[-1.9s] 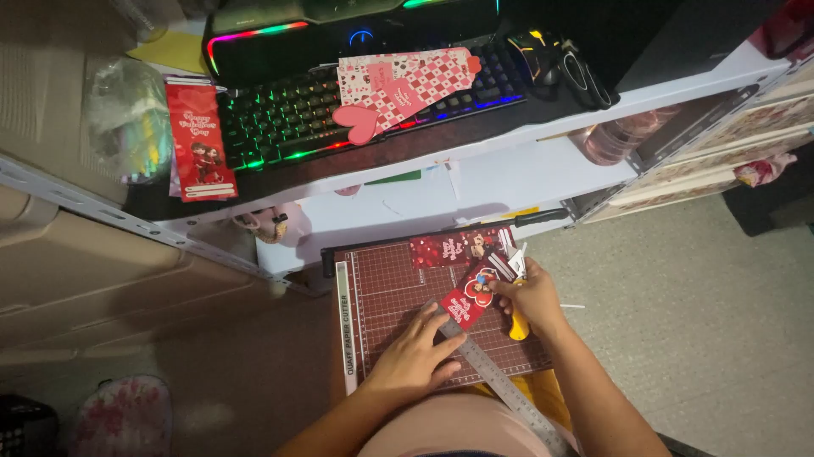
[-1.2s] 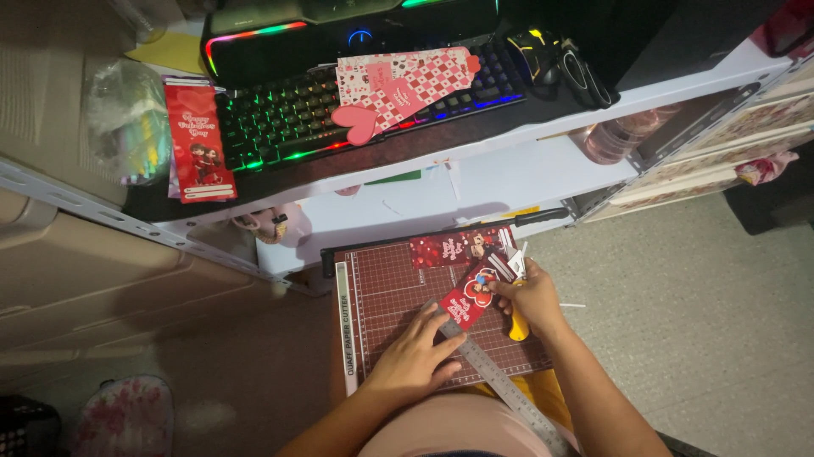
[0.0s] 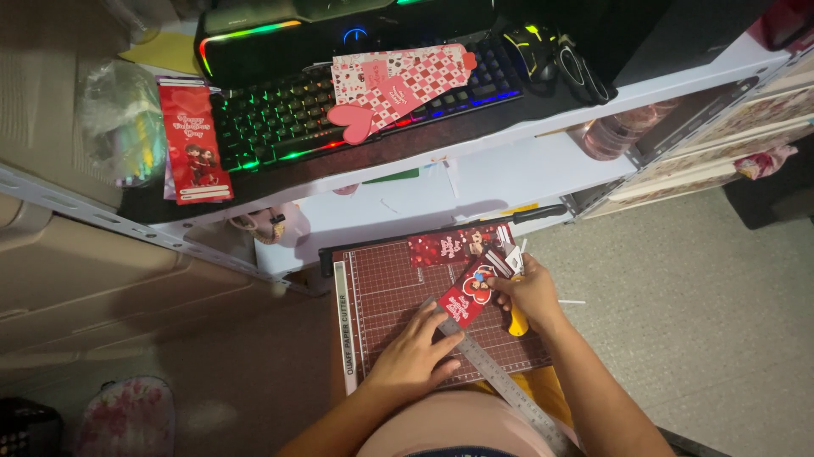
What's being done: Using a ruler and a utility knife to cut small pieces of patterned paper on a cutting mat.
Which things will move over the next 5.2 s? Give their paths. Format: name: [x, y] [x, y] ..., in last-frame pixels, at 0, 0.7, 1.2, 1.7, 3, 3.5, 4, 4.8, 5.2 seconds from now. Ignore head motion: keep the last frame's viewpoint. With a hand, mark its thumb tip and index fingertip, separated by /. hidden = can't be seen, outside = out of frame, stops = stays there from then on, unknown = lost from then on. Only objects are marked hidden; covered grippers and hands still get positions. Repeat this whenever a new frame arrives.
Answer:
yellow utility knife: [516, 296] [517, 297] [517, 296] [517, 296] [517, 297] [517, 296] [501, 327] [491, 331] [490, 331]
right hand: [488, 281]/[504, 267] [487, 281]/[503, 266] [488, 281]/[503, 267] [488, 282]/[502, 268] [489, 281]/[503, 268] [488, 282]/[503, 268] [478, 301]/[466, 300] [455, 309]/[470, 320] [453, 306]/[470, 319]

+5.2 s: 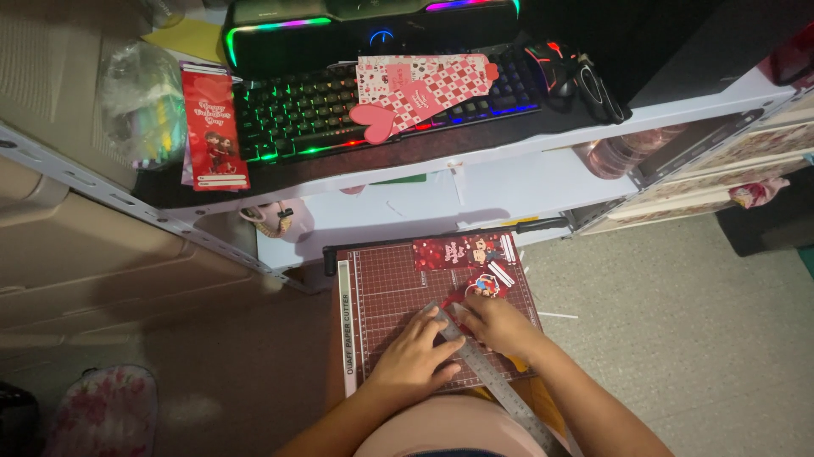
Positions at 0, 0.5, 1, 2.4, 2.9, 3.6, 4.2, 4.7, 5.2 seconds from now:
steel ruler: [496, 383] [493, 382] [495, 387] [488, 372] [487, 373] [481, 370] [466, 365] stops
yellow utility knife: [491, 338] hidden hidden [507, 356] [511, 356] [505, 355] [493, 349] stops
red card with couple in a heart: [480, 292] [480, 292] [480, 292] [480, 298] [475, 297] [474, 287] [208, 90] [213, 137] [215, 127]
left hand: [456, 366]/[461, 341] [458, 363]/[456, 343] [457, 364]/[452, 348] [452, 315]/[452, 309] [476, 327]/[447, 279] [463, 294]/[452, 300] [160, 95]/[183, 79] [235, 96]/[239, 96] [448, 263]/[446, 230]
right hand: [456, 311]/[472, 325] [459, 318]/[468, 319] [468, 335]/[479, 332] [474, 374]/[501, 337] [473, 374]/[509, 347] [470, 379]/[504, 344] [461, 375]/[490, 340] [462, 377]/[491, 345] [458, 373]/[487, 334]

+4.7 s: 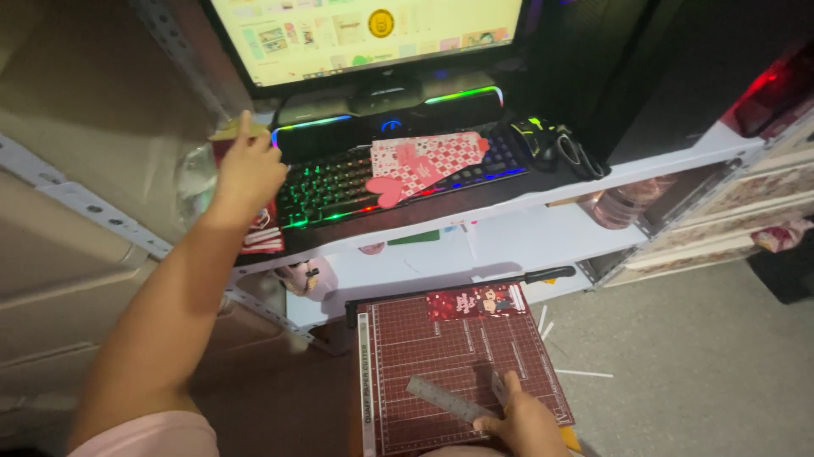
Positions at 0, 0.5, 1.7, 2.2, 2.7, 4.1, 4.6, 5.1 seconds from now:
steel ruler: [483, 418] [481, 417] [488, 410] [507, 423] [501, 424] [497, 416] [495, 403] [489, 417]
yellow utility knife: [507, 400] [504, 399] [502, 398] [601, 450] [618, 456] [612, 451] [612, 449] outside
dark red card with cartoon couple: [476, 302] [476, 298] [477, 323] [476, 324] [478, 323] [482, 300] [446, 358] [458, 360]
left hand: [273, 177]/[276, 177] [454, 312]/[452, 281] [452, 363]/[436, 310] [448, 360]/[430, 319] [446, 337]/[436, 309] [439, 297]/[441, 283] [407, 374]/[408, 365] [440, 404]/[438, 380]
right hand: [477, 429]/[504, 396] [474, 426]/[501, 385] [479, 411]/[499, 387] [574, 445]/[577, 448] outside/[593, 455] [584, 454]/[588, 452] [582, 452]/[587, 451] outside

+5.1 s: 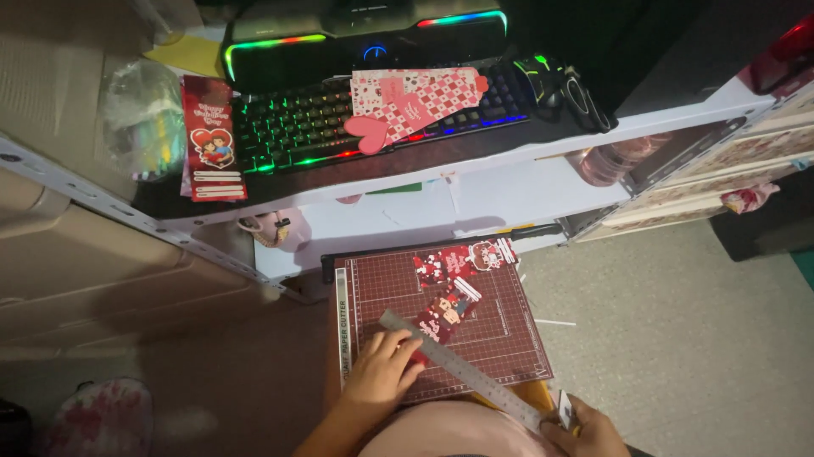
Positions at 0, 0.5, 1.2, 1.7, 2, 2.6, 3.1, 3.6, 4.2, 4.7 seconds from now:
yellow utility knife: [570, 424] [576, 427] [577, 429] [577, 428] [577, 428] [578, 429] [595, 412] [487, 339] [473, 333] hidden
left hand: [421, 365]/[419, 341] [421, 365]/[431, 338] stops
right hand: [544, 426]/[545, 415] [547, 424]/[548, 411] [546, 424]/[548, 415] [545, 425]/[548, 409] [547, 425]/[551, 408] [547, 426]/[550, 409] [566, 399]/[579, 412] [468, 330]/[464, 332] [441, 317]/[455, 320] [437, 319]/[450, 318]

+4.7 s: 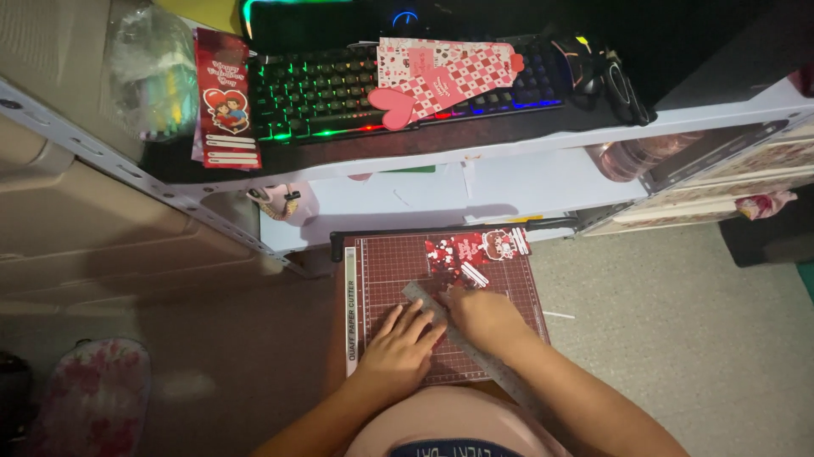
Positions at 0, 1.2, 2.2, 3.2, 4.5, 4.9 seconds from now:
yellow utility knife: hidden [504, 291] [506, 295] [517, 275] [510, 276] [509, 276]
dark red card with cartoon couple: [448, 300] [449, 303] [450, 304] [459, 284] [453, 285] [451, 284]
right hand: [447, 304]/[460, 304] [472, 287]/[496, 269] [474, 281]/[493, 259] [489, 257]/[497, 252] [482, 261]/[495, 246] [483, 261]/[509, 240]

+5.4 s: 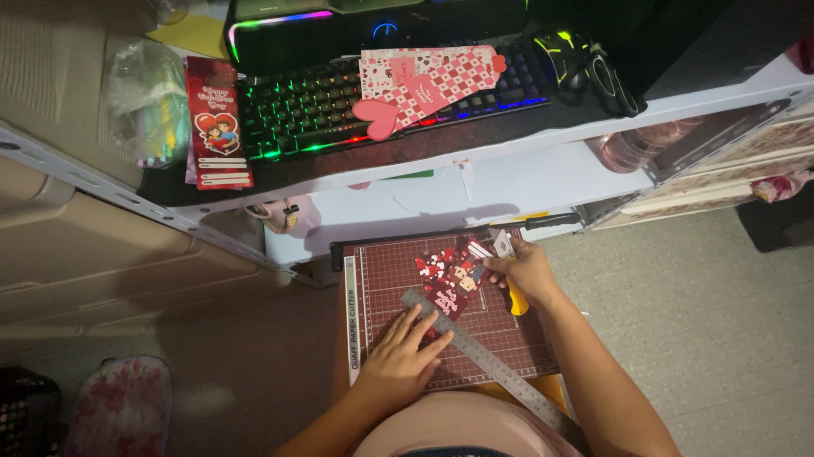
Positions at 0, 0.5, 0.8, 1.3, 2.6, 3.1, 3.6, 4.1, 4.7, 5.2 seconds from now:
yellow utility knife: [513, 275] [513, 276] [513, 276] [512, 277] [516, 276] [516, 276] [500, 296] [479, 322] [477, 320] hidden
right hand: [483, 262]/[492, 253] [484, 262]/[490, 251] [484, 263]/[503, 245] [485, 263]/[513, 242] [490, 263]/[497, 255] [490, 263]/[497, 255] [485, 263]/[472, 263] [441, 300]/[458, 311] [444, 301]/[455, 309] [450, 312]/[457, 312]

